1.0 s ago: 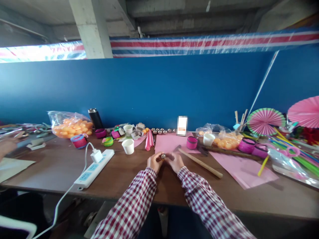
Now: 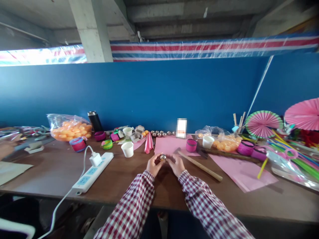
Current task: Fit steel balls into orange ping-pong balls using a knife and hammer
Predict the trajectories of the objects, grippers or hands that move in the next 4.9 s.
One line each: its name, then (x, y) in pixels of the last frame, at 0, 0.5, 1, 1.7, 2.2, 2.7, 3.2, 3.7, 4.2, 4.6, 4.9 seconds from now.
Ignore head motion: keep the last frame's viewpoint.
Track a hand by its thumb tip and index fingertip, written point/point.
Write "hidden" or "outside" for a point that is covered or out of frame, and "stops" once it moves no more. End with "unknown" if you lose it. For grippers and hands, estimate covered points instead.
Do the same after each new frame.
hammer with wooden handle: (199, 165) (199, 166) (188, 164) (187, 164) (188, 164) (187, 164) (187, 164) (194, 164) (191, 163) stops
right hand: (167, 158)/(166, 156) (191, 162)/(189, 158) (181, 160)/(179, 155) (180, 161)/(178, 154) (180, 160)/(179, 154) (181, 160)/(179, 154) (180, 160)/(178, 155) (186, 158)/(185, 155) (192, 149)/(199, 141) (190, 147)/(195, 138) (189, 147)/(192, 138)

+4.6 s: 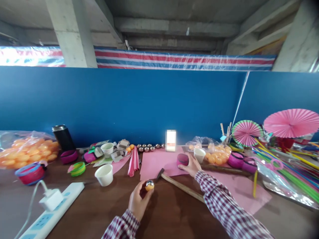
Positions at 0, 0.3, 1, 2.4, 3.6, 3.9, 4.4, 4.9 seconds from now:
magenta round container: (182, 161) (181, 160) (174, 162) (184, 154) (200, 149) (194, 149) (186, 148) (188, 149)
right hand: (181, 164)/(185, 153) (180, 164)/(183, 153) (174, 158)/(173, 160) (180, 156)/(185, 147) (195, 149)/(202, 142) (190, 150)/(197, 141) (181, 147)/(188, 140) (185, 141)/(186, 137)

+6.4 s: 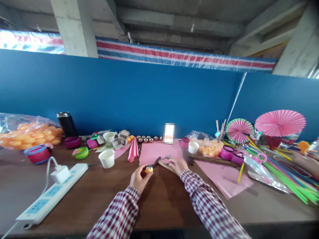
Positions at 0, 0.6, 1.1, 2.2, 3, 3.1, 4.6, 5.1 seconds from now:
left hand: (151, 172)/(148, 166) (152, 172)/(148, 166) (152, 172)/(149, 166) (153, 166)/(149, 160) (154, 168)/(151, 161) stops
right hand: (170, 163)/(168, 162) (173, 160)/(171, 159) (170, 160)/(168, 160) (161, 163)/(158, 162) (159, 164)/(159, 164) (157, 166)/(157, 167) (155, 167)/(154, 169) (155, 167)/(154, 170)

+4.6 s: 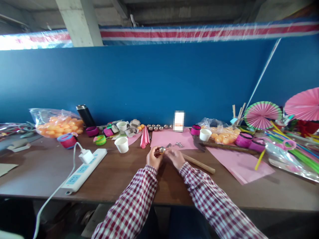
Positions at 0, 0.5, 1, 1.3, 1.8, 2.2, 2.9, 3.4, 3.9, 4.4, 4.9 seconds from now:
right hand: (165, 152)/(165, 154) (165, 152)/(164, 155) (165, 152)/(164, 155) (165, 152)/(165, 155) (165, 153)/(165, 151) (164, 154)/(163, 150) (164, 154)/(163, 150) (164, 154)/(163, 150) (164, 152)/(164, 150) stops

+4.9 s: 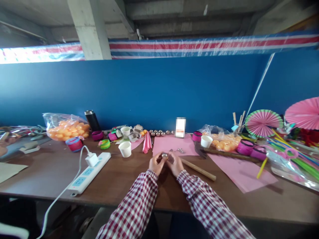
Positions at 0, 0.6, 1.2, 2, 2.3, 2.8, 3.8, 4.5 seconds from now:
orange ball with shiny steel top: (164, 156) (165, 156) (164, 156) (163, 157) (163, 156) (163, 157) (156, 156) (154, 155)
left hand: (166, 157)/(165, 152) (166, 158)/(165, 153) (166, 159)/(164, 151) (164, 156)/(164, 154) (163, 156)/(164, 153) (165, 158)/(163, 153) (159, 156)/(157, 151) (157, 157)/(154, 149)
right hand: (164, 161)/(165, 153) (167, 161)/(165, 153) (168, 159)/(166, 152) (165, 160)/(164, 155) (165, 160)/(164, 154) (167, 161)/(164, 153) (181, 163)/(181, 157) (180, 159)/(181, 156)

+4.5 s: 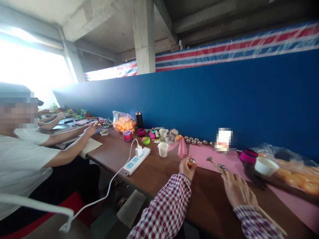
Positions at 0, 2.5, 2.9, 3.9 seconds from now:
hammer with wooden handle: (240, 190) (231, 185) stops
left hand: (195, 165)/(191, 156) (198, 168)/(196, 164) stops
right hand: (224, 176)/(225, 174) (218, 175)/(216, 167) stops

